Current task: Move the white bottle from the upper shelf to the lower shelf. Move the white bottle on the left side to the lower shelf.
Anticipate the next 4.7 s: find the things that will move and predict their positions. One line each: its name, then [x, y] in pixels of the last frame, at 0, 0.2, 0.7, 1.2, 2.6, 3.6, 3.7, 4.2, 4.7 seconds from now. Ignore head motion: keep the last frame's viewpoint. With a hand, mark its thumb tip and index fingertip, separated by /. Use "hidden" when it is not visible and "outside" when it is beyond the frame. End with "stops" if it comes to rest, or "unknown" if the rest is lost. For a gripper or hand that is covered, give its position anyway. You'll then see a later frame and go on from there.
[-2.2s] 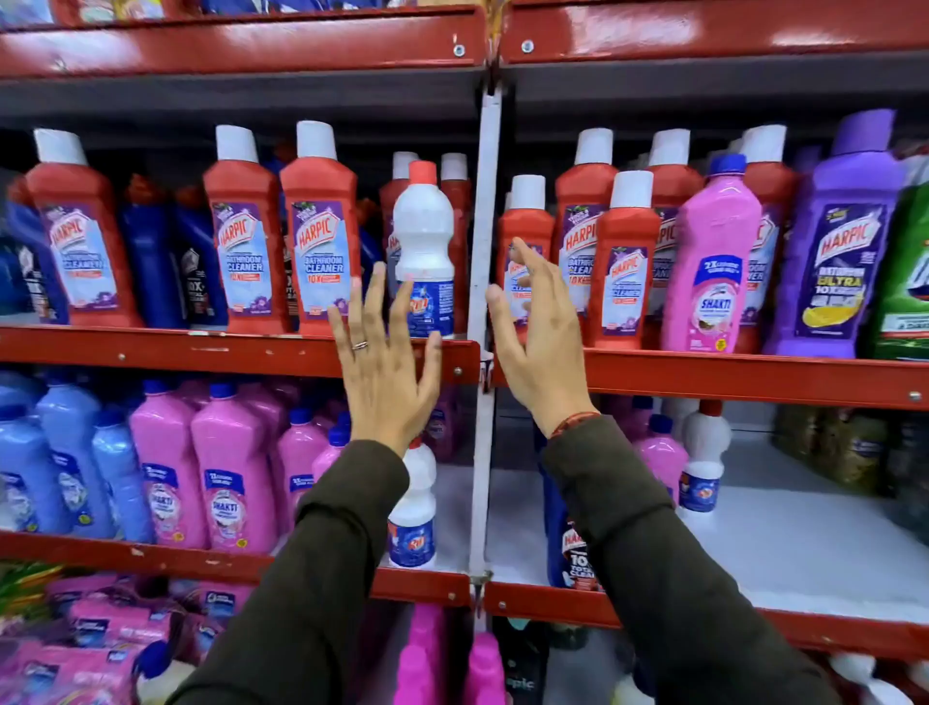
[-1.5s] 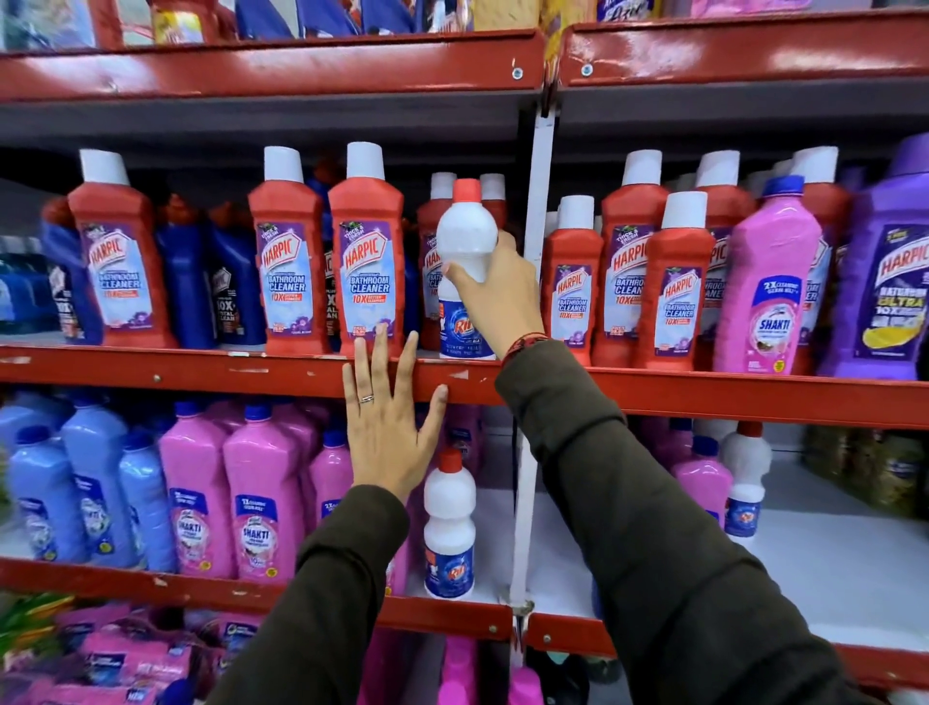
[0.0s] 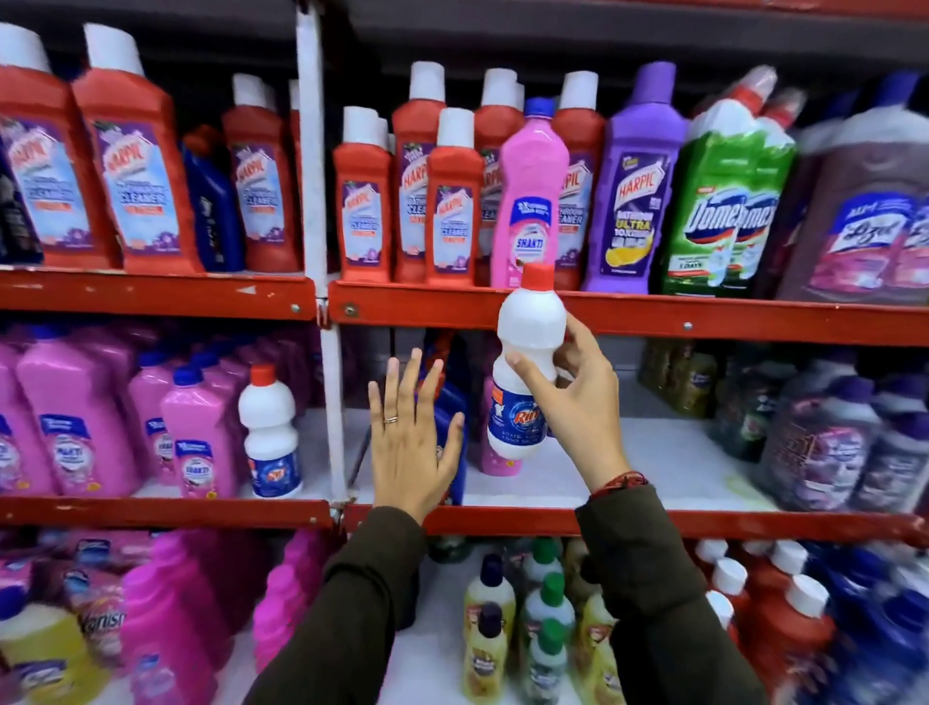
white bottle with red cap: [525, 363] [567, 396] [586, 423] [572, 412] [565, 409] stops
white bottle with red cap: [270, 433] [270, 433] [270, 433] [270, 433] [270, 433] [275, 424] [278, 421] [338, 445] [504, 443]
left hand: [453, 412]/[431, 361] [505, 445]/[487, 397] [538, 489]/[512, 447] [536, 490]/[511, 449] [303, 484]/[277, 438] [204, 501]/[167, 477] [203, 501]/[168, 475] [262, 512]/[226, 472] [411, 509]/[391, 477]
right hand: [513, 355]/[548, 307] [555, 400]/[588, 354] [578, 428]/[603, 394] [565, 417]/[583, 386] [364, 470]/[369, 443] [253, 427]/[290, 411] [255, 425]/[292, 409] [319, 444]/[355, 424] [486, 442]/[513, 423]

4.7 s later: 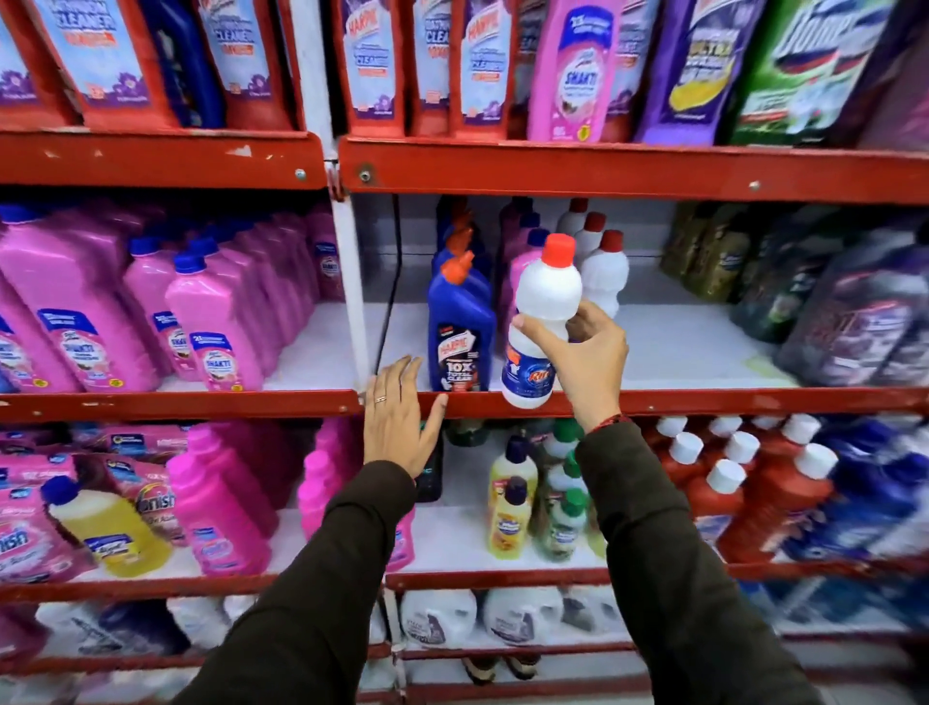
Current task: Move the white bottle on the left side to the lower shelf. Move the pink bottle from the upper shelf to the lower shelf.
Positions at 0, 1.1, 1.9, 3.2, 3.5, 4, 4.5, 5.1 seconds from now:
white bottle with red cap: [541, 323] [620, 320] [614, 287] stops
pink Shakti bottle with blue cap: [576, 55] [576, 55] [582, 9] [593, 159] [571, 259] [538, 315] [536, 323] [536, 322]
left hand: [439, 395]/[415, 365] [445, 382]/[410, 352] [465, 185]/[438, 114] [445, 290]/[415, 233] [447, 349]/[413, 299] [450, 390]/[410, 352] [450, 391]/[410, 355] [432, 341]/[425, 316]
right hand: [521, 323]/[547, 304] [595, 325]/[630, 299] [568, 88]/[636, 32] [540, 191]/[631, 147] [524, 289]/[596, 255] [500, 344]/[559, 317] [502, 355]/[559, 323] [484, 356]/[493, 334]

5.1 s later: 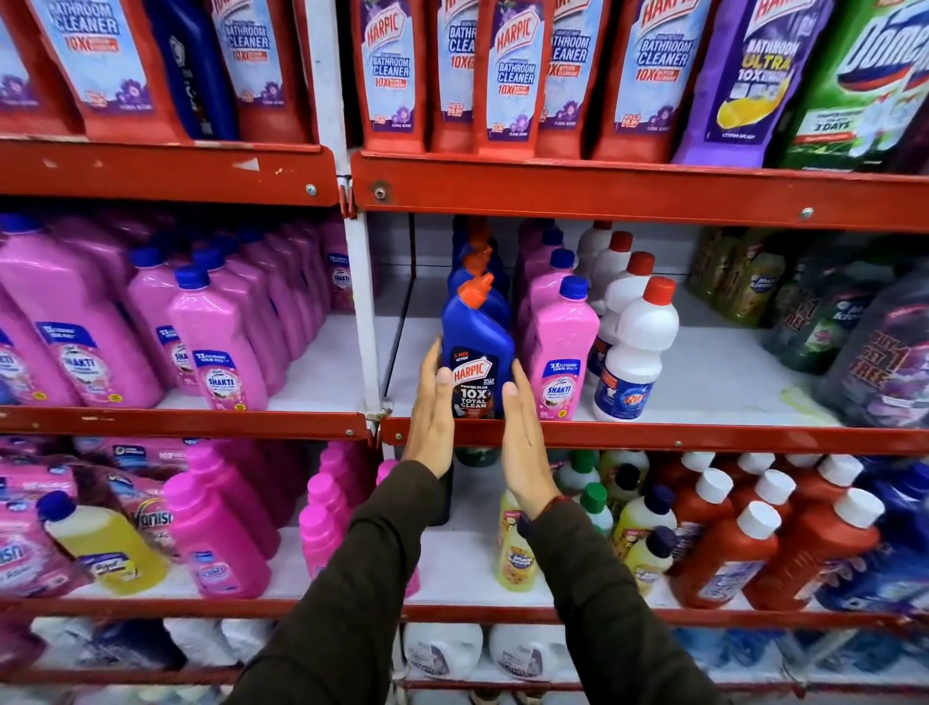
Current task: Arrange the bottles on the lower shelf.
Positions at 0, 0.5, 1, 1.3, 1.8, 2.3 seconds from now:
white bottle with red cap: [636, 350] [636, 350] [636, 350] [636, 350] [636, 350] [808, 380]
left hand: [448, 368]/[441, 339] [460, 376]/[439, 343] [553, 375]/[533, 349] [552, 368]/[535, 344] [625, 392]/[613, 365] [642, 359]/[619, 356]
right hand: [503, 385]/[513, 359] [512, 394]/[515, 368] [594, 374]/[586, 351] [593, 382]/[584, 355] [692, 381]/[675, 361] [681, 371]/[659, 358]

